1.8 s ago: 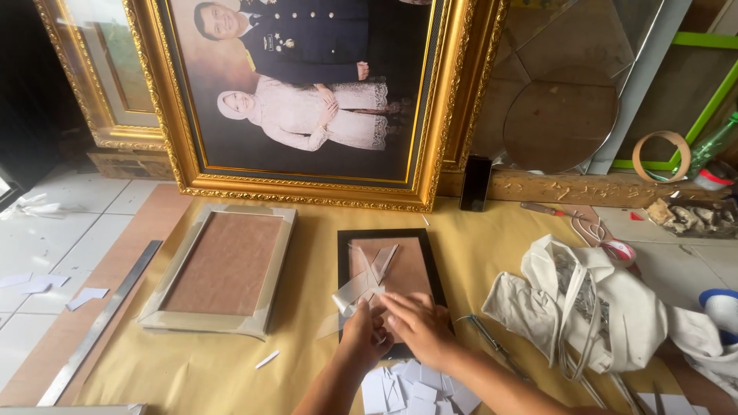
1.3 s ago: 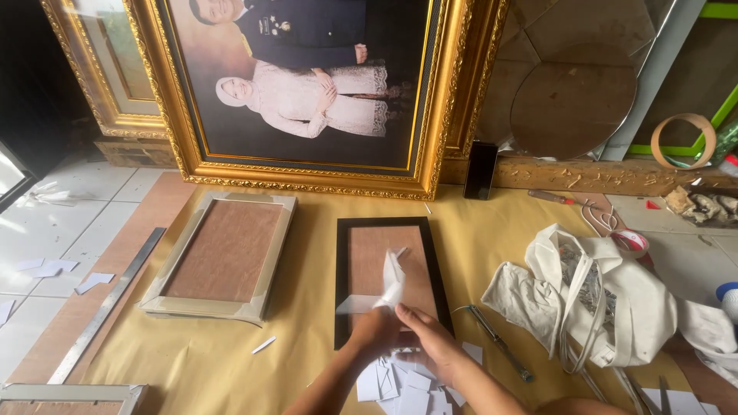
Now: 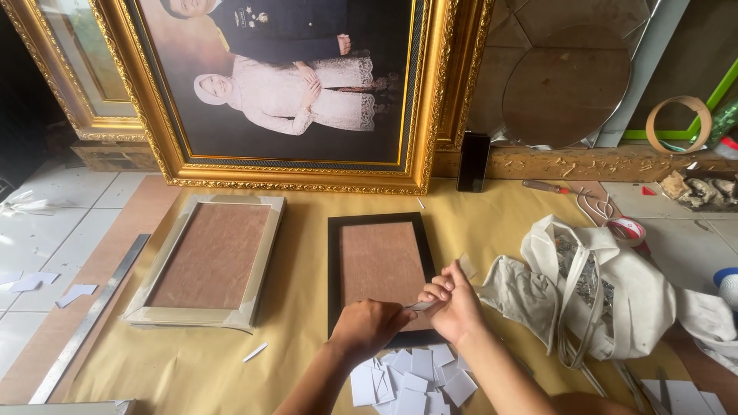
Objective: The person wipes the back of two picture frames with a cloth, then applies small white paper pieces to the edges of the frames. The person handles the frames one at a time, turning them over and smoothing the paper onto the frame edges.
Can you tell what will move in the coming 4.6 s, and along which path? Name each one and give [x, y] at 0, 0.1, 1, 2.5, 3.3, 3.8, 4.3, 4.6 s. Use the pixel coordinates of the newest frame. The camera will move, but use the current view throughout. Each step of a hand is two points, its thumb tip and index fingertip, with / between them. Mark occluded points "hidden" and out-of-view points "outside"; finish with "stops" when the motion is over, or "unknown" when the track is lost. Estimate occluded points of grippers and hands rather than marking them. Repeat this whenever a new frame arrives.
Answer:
clear plastic wrapping strips: [422, 305] [422, 301] [390, 296] [410, 289] [394, 290] stops
left hand: [411, 313]/[387, 330] [409, 309]/[384, 326] [391, 321]/[380, 331] [414, 320]/[421, 315] [391, 294]/[386, 291] [388, 290]/[386, 290] [381, 291]/[396, 276] [389, 290]/[390, 292]
right hand: [453, 257]/[449, 273] [469, 251]/[461, 279] [417, 292]/[418, 322] [394, 293]/[414, 305] [397, 299]/[391, 283] [401, 293]/[408, 285] [404, 303]/[393, 278] [398, 297]/[398, 273]

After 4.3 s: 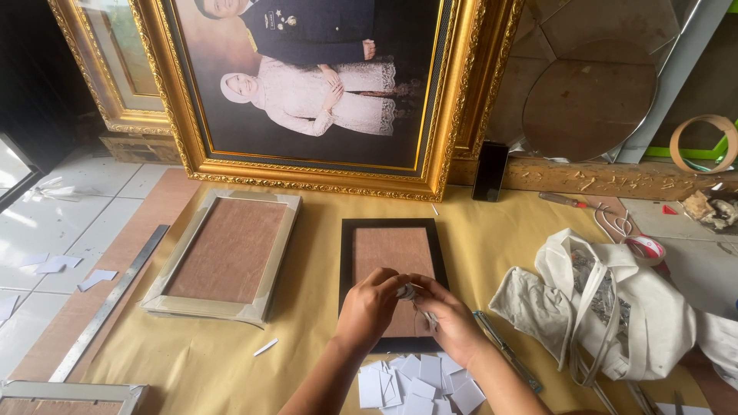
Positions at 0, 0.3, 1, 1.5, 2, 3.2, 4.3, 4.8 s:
black picture frame: [394, 282] [394, 282] [394, 282] [394, 282] [394, 282] [403, 264] [401, 289] [397, 290]
clear plastic wrapping strips: [407, 293] [408, 290] [431, 268] hidden hidden hidden hidden hidden
off-white wiping cloth: [530, 305] [530, 305] [530, 305] [530, 305] [530, 305] [530, 305] [373, 282] [451, 277]
left hand: [396, 289]/[411, 275] [404, 289]/[405, 291] [402, 291]/[398, 298] [385, 327]/[382, 309] [368, 290]/[364, 279] [325, 269]/[376, 261] [331, 252]/[368, 263] [327, 234]/[377, 239]
right hand: [417, 302]/[407, 278] [412, 297]/[413, 273] [424, 280]/[420, 278] [444, 318]/[410, 265] [435, 285]/[441, 266] [437, 286]/[430, 291] [375, 317]/[377, 277] [432, 275]/[435, 255]

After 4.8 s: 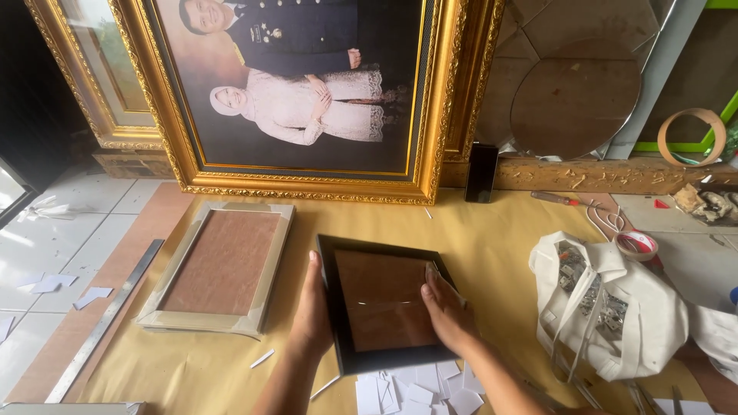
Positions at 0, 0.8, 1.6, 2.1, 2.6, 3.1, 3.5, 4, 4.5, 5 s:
black picture frame: [387, 303] [380, 298] [380, 302] [362, 298] [361, 302] [358, 294] [361, 289] [384, 284] [389, 296] [392, 296]
off-white wiping cloth: [444, 286] [364, 245] [337, 257] [357, 321] [391, 317] [443, 316] [423, 264] [333, 217] [451, 229] [487, 263]
left hand: [314, 250]/[366, 252] [296, 257]/[332, 252] [277, 270]/[329, 250] [254, 268]/[307, 240] [293, 264]/[310, 257] [310, 258]/[311, 245] [315, 256]/[302, 241] [324, 255]/[323, 229] [323, 269]/[329, 245] [308, 267]/[323, 259]
right hand: [424, 285]/[428, 263] [344, 246]/[347, 239] [336, 246]/[329, 237] [344, 357]/[349, 318] [366, 331]/[373, 294] [414, 292]/[432, 276] [404, 255]/[411, 239] [317, 208]/[299, 198] [448, 217]/[444, 237] [521, 232]/[502, 238]

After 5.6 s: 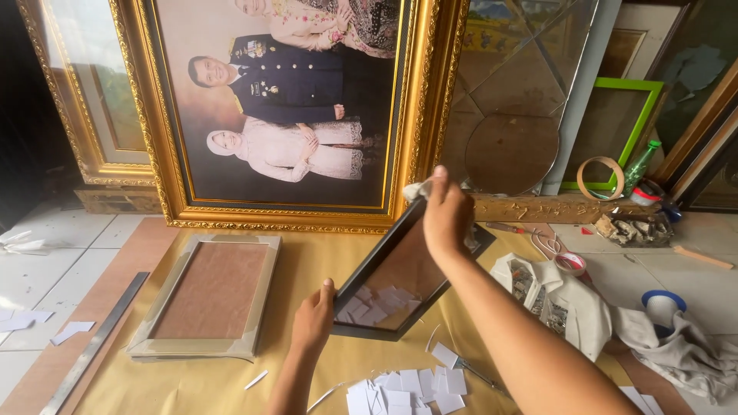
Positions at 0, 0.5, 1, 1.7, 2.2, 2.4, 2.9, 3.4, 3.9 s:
black picture frame: [406, 274] [382, 277] [356, 287] [354, 289] [359, 289] [358, 290] [363, 291] [361, 290] [353, 291]
off-white wiping cloth: [428, 191] [372, 199] [376, 226] [399, 216] [407, 232] [414, 235] [414, 236] [396, 225] [371, 215]
left hand: [326, 280]/[342, 305] [332, 249]/[345, 248] [295, 263]/[315, 259] [290, 265]/[312, 269] [293, 264]/[315, 265] [293, 266]/[315, 266] [296, 265]/[316, 266] [293, 264]/[315, 266] [288, 264]/[308, 272]
right hand: [442, 170]/[423, 192] [385, 177]/[379, 193] [366, 221]/[369, 223] [396, 220]/[398, 210] [381, 229]/[366, 221] [380, 230]/[368, 224] [377, 233]/[369, 230] [368, 227]/[360, 216] [358, 214]/[355, 216]

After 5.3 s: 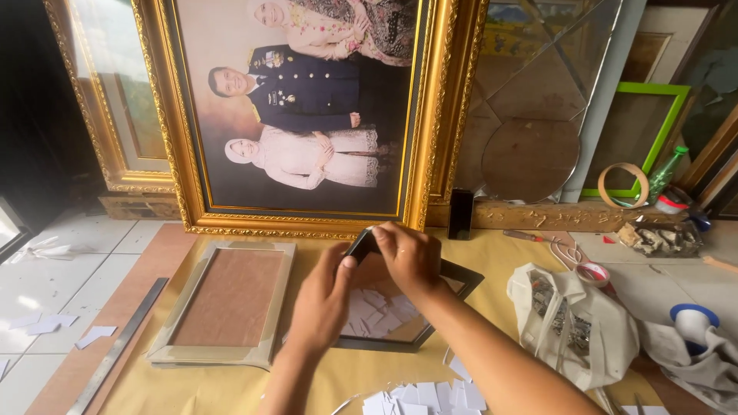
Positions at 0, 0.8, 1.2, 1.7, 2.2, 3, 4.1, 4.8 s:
black picture frame: [400, 297] [379, 300] [396, 283] [420, 284] [392, 297] [396, 291] [365, 303] [363, 303]
off-white wiping cloth: [389, 234] [455, 293] [464, 260] [393, 230] [451, 233] [413, 253] [334, 298] [325, 281]
left hand: [350, 259]/[351, 246] [308, 263]/[310, 285] [292, 276]/[353, 280] [374, 271]/[380, 256] [327, 276]/[318, 273] [360, 263]/[391, 272] [307, 272]/[338, 277] [309, 279]/[323, 273]
right hand: [379, 232]/[375, 236] [484, 266]/[461, 273] [497, 205]/[477, 238] [384, 216]/[389, 233] [455, 217]/[457, 250] [411, 198]/[408, 229] [340, 303]/[324, 289] [326, 298]/[320, 282]

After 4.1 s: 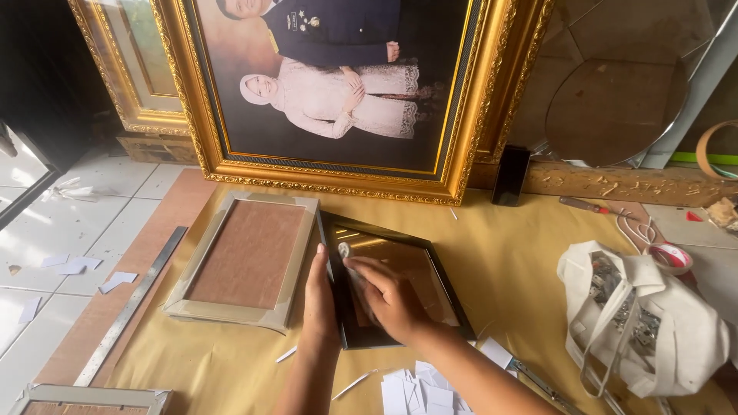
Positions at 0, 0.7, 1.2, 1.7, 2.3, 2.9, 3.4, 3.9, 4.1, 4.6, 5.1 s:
black picture frame: [393, 286] [391, 282] [390, 283] [395, 284] [392, 287] [385, 285] [391, 286] [408, 304] [424, 304] [435, 312] [445, 344]
off-white wiping cloth: [356, 276] [347, 253] [434, 254] [338, 309] [438, 328] [407, 262] [334, 229] [480, 323] [544, 371] [566, 341] [566, 341]
left hand: [325, 243]/[363, 251] [328, 251]/[346, 242] [319, 250]/[340, 263] [305, 259]/[338, 251] [334, 255]/[331, 238] [327, 255]/[320, 243] [309, 254]/[325, 241] [354, 279]/[341, 254] [365, 292]/[348, 255] [371, 306]/[343, 266] [373, 382]/[339, 301]
right hand: [364, 279]/[346, 261] [349, 270]/[342, 251] [425, 245]/[435, 241] [335, 323]/[336, 284] [430, 312]/[420, 278] [404, 255]/[400, 250] [321, 233]/[328, 212] [466, 315]/[455, 286] [541, 324]/[539, 298] [513, 314]/[518, 317] [526, 353]/[520, 357]

